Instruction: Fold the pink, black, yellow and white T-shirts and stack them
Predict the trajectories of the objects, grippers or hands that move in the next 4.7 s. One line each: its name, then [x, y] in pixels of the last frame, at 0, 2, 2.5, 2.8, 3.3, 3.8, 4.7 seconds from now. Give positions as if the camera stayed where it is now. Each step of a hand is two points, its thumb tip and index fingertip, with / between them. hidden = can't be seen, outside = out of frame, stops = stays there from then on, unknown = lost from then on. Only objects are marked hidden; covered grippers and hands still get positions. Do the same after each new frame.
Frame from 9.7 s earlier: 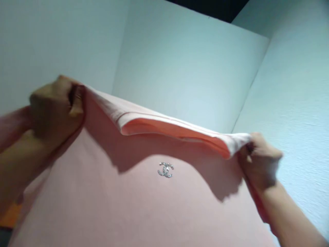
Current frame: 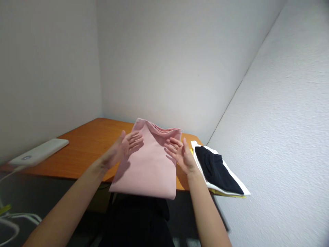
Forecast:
pink T-shirt: [149, 161] [222, 170] [182, 145] [161, 132] [109, 101] [65, 129] [65, 129]
black T-shirt with round logo: hidden hidden hidden hidden [145, 109] [84, 108] [88, 110]
yellow T-shirt: [218, 193] [197, 158] [174, 143] [162, 136] [138, 120] [98, 120] [98, 120]
stack of folded white and black T-shirts: [218, 170] [220, 198] [189, 169] [174, 155] [142, 124] [93, 131] [87, 131]
left hand: [124, 138]/[139, 138] [214, 181]/[204, 163] [160, 173]/[161, 161] [104, 151]/[103, 146] [97, 157]/[94, 151] stops
right hand: [182, 143]/[171, 145] [243, 187]/[239, 183] unknown

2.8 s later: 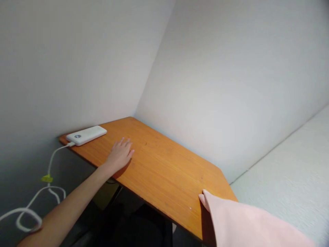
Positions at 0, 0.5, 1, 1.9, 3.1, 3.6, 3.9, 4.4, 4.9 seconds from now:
pink T-shirt: [207, 161] [167, 112] [111, 121] stops
black T-shirt with round logo: hidden [188, 126] [129, 107] [132, 109] [175, 185] [182, 200] [179, 209] [164, 208] [129, 187]
yellow T-shirt: [196, 160] [177, 135] [134, 120] stops
stack of folded white and black T-shirts: [198, 178] [170, 136] [126, 127] [123, 126] stops
left hand: [135, 152]/[134, 146] [125, 155]/[124, 148] [125, 154]/[124, 147] [125, 155]/[124, 148] [163, 185]/[167, 187] [193, 215]/[182, 216] [181, 190]/[176, 189] [140, 133]/[141, 132] [124, 127]/[124, 121]

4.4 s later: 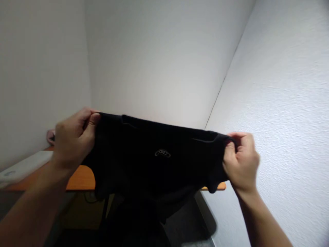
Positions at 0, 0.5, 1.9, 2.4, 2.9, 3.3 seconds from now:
black T-shirt with round logo: [159, 172] [117, 182] [164, 161] [165, 166] stops
left hand: [101, 117]/[104, 118] [76, 125]/[74, 120] [201, 169]/[201, 158] [211, 182]/[218, 174] [211, 176]/[214, 176] [199, 171]/[204, 169]
right hand: [228, 141]/[228, 137] [182, 148]/[186, 149] [193, 139]/[195, 141] [192, 140]/[193, 140] [195, 138]/[195, 134] [189, 131]/[188, 132]

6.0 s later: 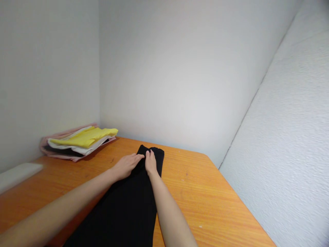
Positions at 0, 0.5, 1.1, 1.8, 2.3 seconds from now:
black T-shirt with round logo: [131, 202] [130, 203] [126, 211] [120, 229] outside
left hand: [132, 165]/[143, 158] [127, 168]/[139, 167] [121, 171]/[136, 165] outside/[94, 240] outside/[71, 231]
right hand: [147, 153]/[150, 151] [146, 157]/[145, 151] [138, 161]/[139, 154] outside outside

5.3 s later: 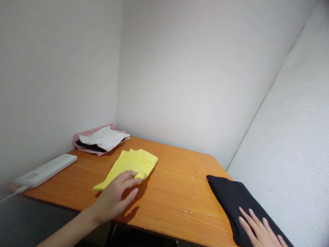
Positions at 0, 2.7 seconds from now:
yellow T-shirt: [130, 167] [158, 197]
right hand: [251, 226]/[241, 207] [184, 166]/[186, 158]

